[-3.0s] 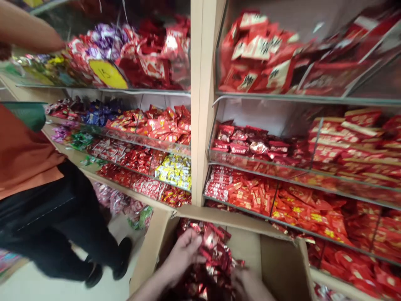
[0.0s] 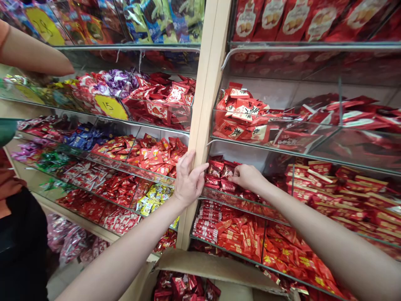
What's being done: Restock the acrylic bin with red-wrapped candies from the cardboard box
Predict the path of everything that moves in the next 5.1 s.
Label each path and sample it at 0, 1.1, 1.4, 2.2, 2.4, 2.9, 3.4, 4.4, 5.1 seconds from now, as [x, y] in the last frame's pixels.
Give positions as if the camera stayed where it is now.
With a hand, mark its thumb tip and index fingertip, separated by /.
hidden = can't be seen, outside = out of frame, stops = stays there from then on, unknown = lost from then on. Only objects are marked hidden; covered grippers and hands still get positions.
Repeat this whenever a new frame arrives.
right hand: [230, 177]/[235, 180] [224, 164]/[224, 166] [221, 165]/[219, 165] [243, 185]/[247, 181] [255, 196]/[250, 194] [243, 187]/[241, 191] [248, 193]/[244, 195] [243, 180]/[247, 178] [246, 189]/[240, 171]

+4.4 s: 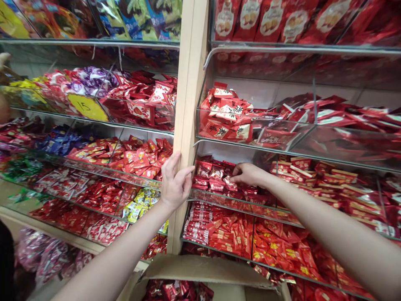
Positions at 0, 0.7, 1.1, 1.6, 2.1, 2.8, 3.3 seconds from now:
dark red wrapped candy: hidden hidden hidden [247, 176] [242, 247] [232, 179] [237, 182]
left hand: [188, 177]/[195, 169] [189, 177]/[196, 169] [189, 177]/[196, 169] [192, 179]/[197, 167] [238, 244]/[235, 264] [224, 183]/[233, 172] [234, 188]/[230, 182]
right hand: [231, 180]/[235, 179] [235, 189]/[229, 171] [237, 186]/[235, 178] [238, 174]/[244, 175] [250, 232]/[258, 239] [238, 180]/[240, 182] [250, 188]/[244, 184]

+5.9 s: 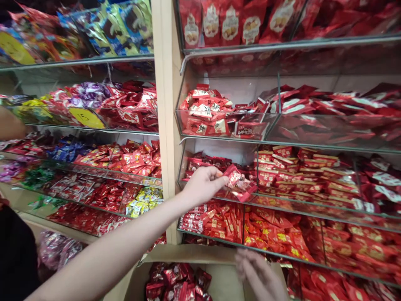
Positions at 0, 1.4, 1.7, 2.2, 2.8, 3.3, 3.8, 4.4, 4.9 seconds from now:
dark red wrapped candy: [239, 183] [210, 175] [212, 173] hidden hidden hidden hidden hidden hidden
left hand: [229, 177]/[225, 183] [207, 174]/[210, 172] [207, 180]/[207, 175] [209, 183]/[206, 184] [204, 180]/[204, 184] [205, 178]/[204, 182] [203, 179]/[203, 180] [218, 183]/[213, 179] [217, 180]/[220, 179]
right hand: [240, 262]/[230, 253] [231, 172]/[233, 165] [214, 172]/[222, 171] [228, 172]/[228, 173] [225, 178]/[218, 170] [213, 174]/[208, 177] [213, 171]/[212, 173] [220, 180]/[220, 180] [230, 184]/[226, 188]

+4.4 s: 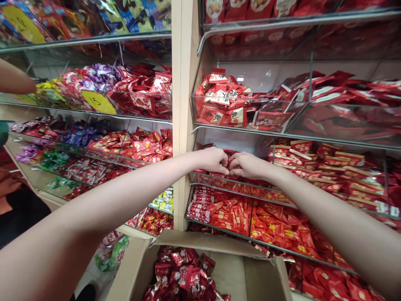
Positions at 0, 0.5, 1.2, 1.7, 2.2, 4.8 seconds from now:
left hand: [229, 174]/[223, 171] [228, 172]/[230, 171] [226, 169]/[229, 171] [229, 171]/[231, 170] [216, 157]/[219, 155] [197, 295]/[201, 269]
right hand: [230, 172]/[229, 173] [241, 177]/[236, 180] [240, 179]/[237, 185] [240, 177]/[237, 181] [235, 159]/[232, 158] [233, 291]/[232, 287]

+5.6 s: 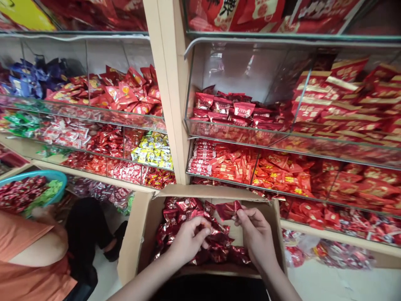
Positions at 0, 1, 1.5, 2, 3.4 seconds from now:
dark red wrapped candy: [228, 210] [226, 204] [221, 202] [217, 163] hidden
left hand: [212, 228]/[212, 224] [234, 211]/[221, 179] [220, 213]/[216, 188] [211, 167]/[205, 146] [173, 73]/[179, 45]
right hand: [240, 215]/[241, 218] [236, 229]/[234, 218] unknown

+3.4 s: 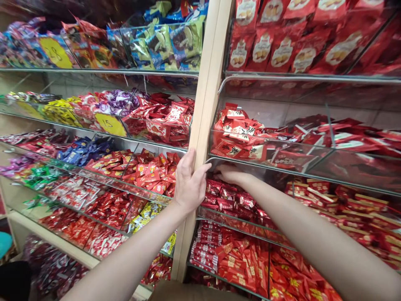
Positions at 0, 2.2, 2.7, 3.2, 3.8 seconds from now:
left hand: [203, 176]/[211, 166] [204, 177]/[213, 166] outside [249, 298]/[247, 277] [257, 285]/[255, 256]

